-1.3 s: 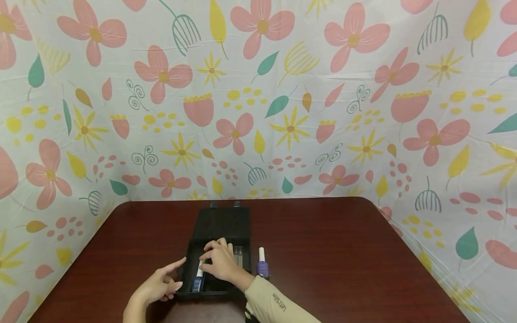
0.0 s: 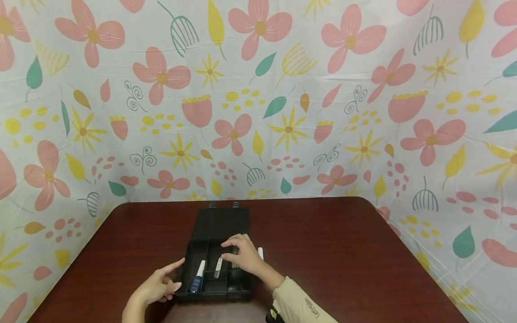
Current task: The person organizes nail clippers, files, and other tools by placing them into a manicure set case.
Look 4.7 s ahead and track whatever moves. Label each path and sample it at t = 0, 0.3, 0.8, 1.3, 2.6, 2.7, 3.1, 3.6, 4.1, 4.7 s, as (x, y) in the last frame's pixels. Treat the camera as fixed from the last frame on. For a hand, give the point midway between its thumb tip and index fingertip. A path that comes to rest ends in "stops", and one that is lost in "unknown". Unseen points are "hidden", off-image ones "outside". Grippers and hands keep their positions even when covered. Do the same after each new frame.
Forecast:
purple nail polish bottle with white cap: (262, 257) (262, 257) (262, 257) (262, 257) (261, 265) (261, 265) (260, 265) (261, 263) (260, 256) (248, 246)
right hand: (230, 251) (239, 250) (256, 252) (266, 256) (267, 270) (267, 271) (265, 271) (268, 271) (265, 264) (255, 249)

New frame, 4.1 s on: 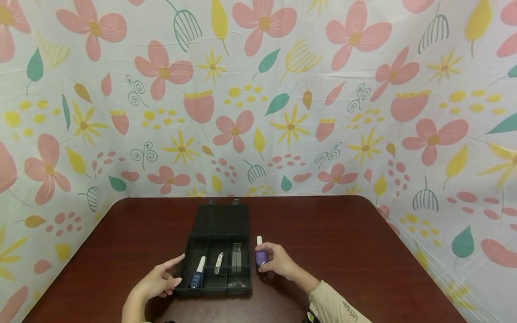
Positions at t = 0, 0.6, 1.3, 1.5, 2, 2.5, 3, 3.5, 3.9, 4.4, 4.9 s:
purple nail polish bottle with white cap: (261, 254) (250, 243) (224, 242) (218, 242) (205, 247) (198, 249) (196, 250) (193, 253) (194, 255) stops
right hand: (265, 261) (256, 246) (232, 246) (226, 247) (214, 252) (206, 256) (203, 256) (202, 257) (202, 259) (203, 257) (207, 252)

